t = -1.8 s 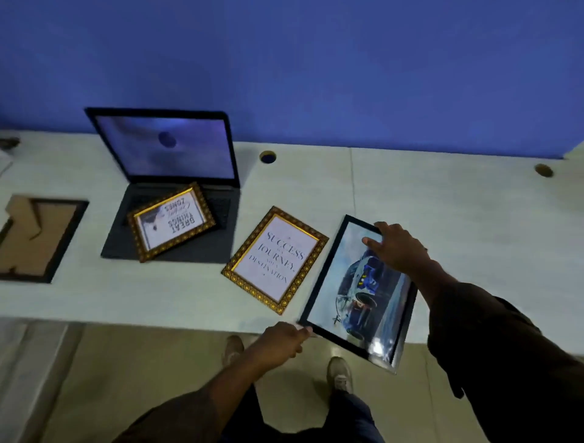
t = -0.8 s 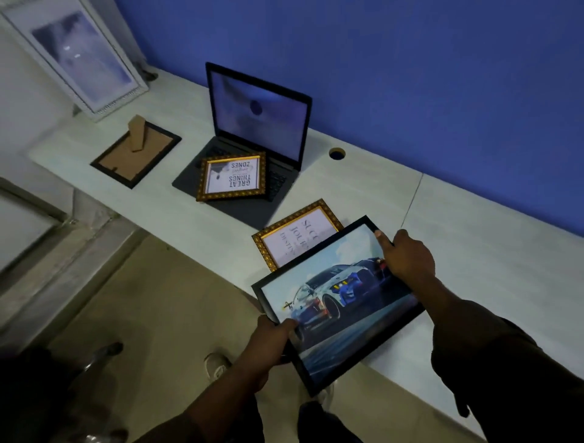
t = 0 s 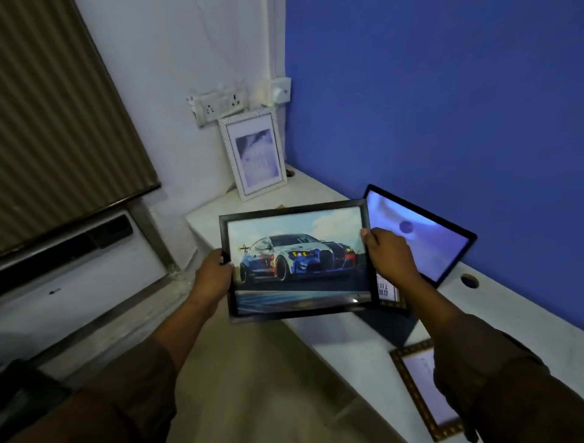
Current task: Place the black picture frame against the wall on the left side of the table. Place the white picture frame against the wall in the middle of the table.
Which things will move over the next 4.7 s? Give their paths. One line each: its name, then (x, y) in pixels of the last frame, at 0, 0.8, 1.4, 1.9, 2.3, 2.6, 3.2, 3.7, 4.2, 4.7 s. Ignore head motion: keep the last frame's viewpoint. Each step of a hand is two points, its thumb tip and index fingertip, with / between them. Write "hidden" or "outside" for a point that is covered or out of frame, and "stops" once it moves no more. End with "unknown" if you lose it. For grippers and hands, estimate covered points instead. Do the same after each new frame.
black frame with race car picture: (298, 260) (289, 160) (337, 165) (344, 175) (345, 176) (345, 173) (350, 176) stops
left hand: (230, 266)/(235, 255) (238, 152)/(243, 145) (304, 151)/(308, 151) (315, 156)/(320, 155) (320, 159)/(320, 155) (317, 158)/(310, 153) (274, 166)/(263, 162) (232, 166)/(223, 164) (234, 165)/(236, 167) (232, 155)/(238, 153)
right hand: (365, 227)/(371, 251) (339, 152)/(344, 158) (373, 164)/(377, 169) (371, 175)/(378, 181) (371, 173)/(379, 179) (372, 170)/(386, 180) (329, 158)/(344, 153) (281, 152)/(292, 149) (279, 147)/(280, 146) (291, 149)/(290, 143)

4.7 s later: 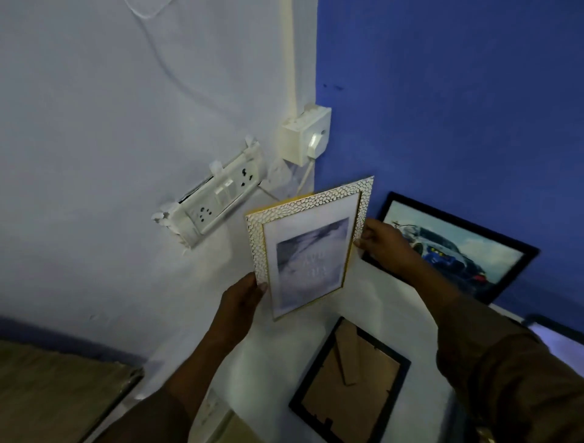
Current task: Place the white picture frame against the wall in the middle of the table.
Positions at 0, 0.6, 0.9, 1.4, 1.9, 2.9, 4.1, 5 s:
white patterned 'Small Steps' frame: (310, 251) (468, 367) outside outside hidden hidden outside outside
left hand: (262, 286)/(271, 275) (347, 310)/(369, 303) (480, 347)/(491, 339) (580, 378)/(532, 306) outside unknown
right hand: (357, 243)/(352, 230) outside unknown

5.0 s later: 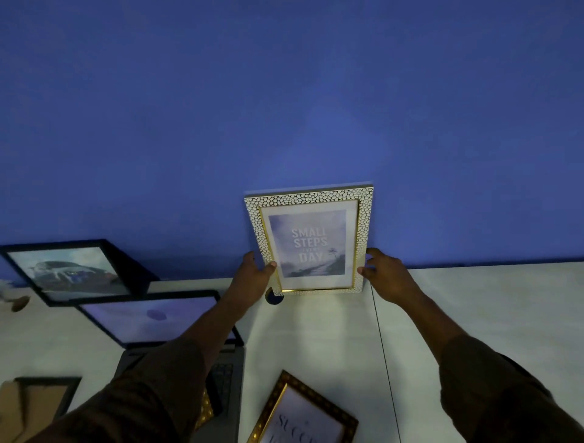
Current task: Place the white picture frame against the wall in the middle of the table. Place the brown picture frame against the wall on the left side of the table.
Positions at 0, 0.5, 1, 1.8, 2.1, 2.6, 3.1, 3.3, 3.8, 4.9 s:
brown-gold 'Success is a Journey' frame: (301, 420) (301, 420) (301, 420) outside outside outside outside outside outside outside
left hand: (274, 261)/(256, 254) (229, 331)/(224, 320) outside/(193, 433) outside outside outside outside outside outside outside
right hand: (359, 269)/(362, 256) (325, 320)/(348, 294) outside/(305, 432) outside outside outside outside outside outside outside

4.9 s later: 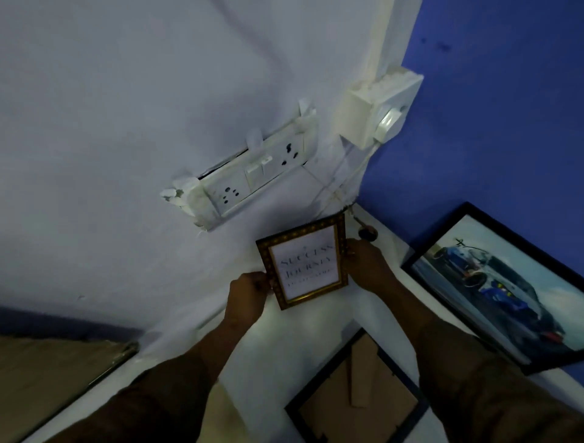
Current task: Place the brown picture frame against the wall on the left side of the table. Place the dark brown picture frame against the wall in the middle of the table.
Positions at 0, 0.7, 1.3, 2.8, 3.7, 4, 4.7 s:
brown-gold 'Success is a Journey' frame: (307, 261) (305, 249) (304, 236) (304, 236) (304, 236) (304, 236) hidden
dark brown 'Stay Focused' frame: (358, 397) (358, 397) (358, 397) (383, 426) outside outside outside
left hand: (265, 290)/(270, 294) (274, 279)/(269, 272) (323, 387)/(307, 366) (330, 381)/(341, 399) outside outside outside
right hand: (344, 258)/(349, 267) (340, 251)/(349, 235) (400, 384)/(413, 362) outside unknown

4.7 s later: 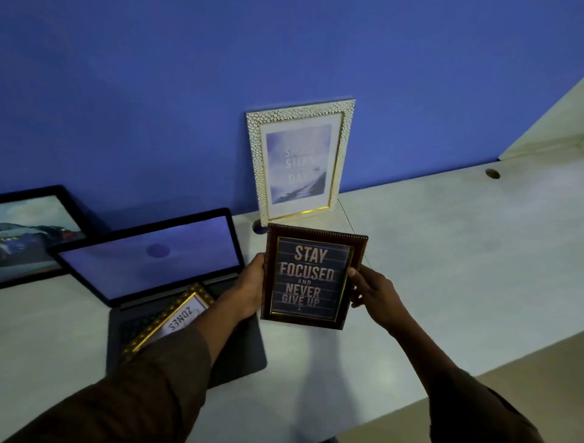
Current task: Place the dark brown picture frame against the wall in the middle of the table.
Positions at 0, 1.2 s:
dark brown 'Stay Focused' frame: (311, 277) (325, 256)
left hand: (269, 254)/(286, 268) (288, 243)/(310, 248)
right hand: (351, 269)/(341, 274) (364, 242)/(362, 237)

